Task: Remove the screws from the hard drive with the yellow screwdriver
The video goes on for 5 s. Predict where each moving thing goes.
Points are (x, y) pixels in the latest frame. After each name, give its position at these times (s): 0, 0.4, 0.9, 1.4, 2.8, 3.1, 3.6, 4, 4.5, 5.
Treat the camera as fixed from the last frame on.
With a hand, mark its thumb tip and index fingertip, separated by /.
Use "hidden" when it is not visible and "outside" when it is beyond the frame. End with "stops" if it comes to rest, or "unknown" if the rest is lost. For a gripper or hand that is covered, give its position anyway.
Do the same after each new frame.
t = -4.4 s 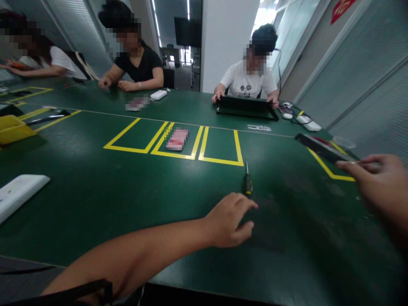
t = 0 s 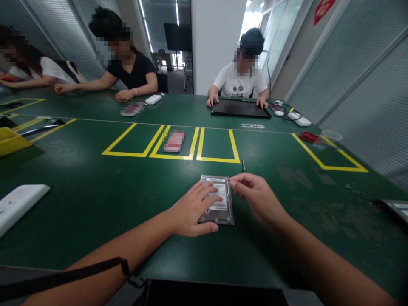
tiny screw: (229, 180) (220, 184) (223, 188) (221, 185) (203, 174) stops
left hand: (217, 230)/(223, 201) (214, 196)/(218, 187) (221, 194)/(225, 191) (219, 187)/(220, 187) (202, 174)/(202, 174) stops
right hand: (229, 183)/(229, 183) (222, 188)/(220, 187) (223, 190)/(219, 190) (225, 193)/(216, 188) (208, 226)/(207, 199) stops

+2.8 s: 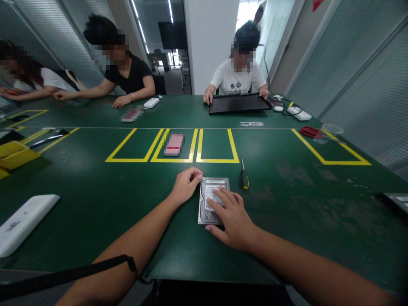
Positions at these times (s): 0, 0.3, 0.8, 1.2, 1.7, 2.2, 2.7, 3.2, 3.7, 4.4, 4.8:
yellow and black screwdriver: (244, 177) (244, 177) (244, 177) (244, 177) (244, 177) (244, 177) (244, 177) (244, 177) (243, 175) (250, 162) (231, 150)

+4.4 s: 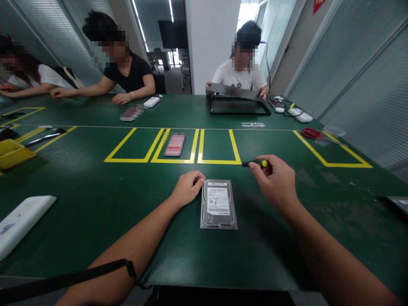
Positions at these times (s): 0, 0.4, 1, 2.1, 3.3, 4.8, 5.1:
yellow and black screwdriver: (254, 164) (237, 152) (216, 155) (211, 160) (205, 160) stops
left hand: (203, 179)/(204, 182) (203, 180)/(204, 183) (201, 181)/(204, 182) (201, 180)/(203, 182) (213, 188)/(203, 183) (214, 195)/(206, 182) (210, 187)/(202, 181)
right hand: (252, 164)/(256, 162) (238, 142)/(239, 144) (215, 146)/(216, 147) (209, 154)/(210, 153) (201, 150)/(206, 151) (203, 153)/(204, 154) (206, 152)/(204, 148)

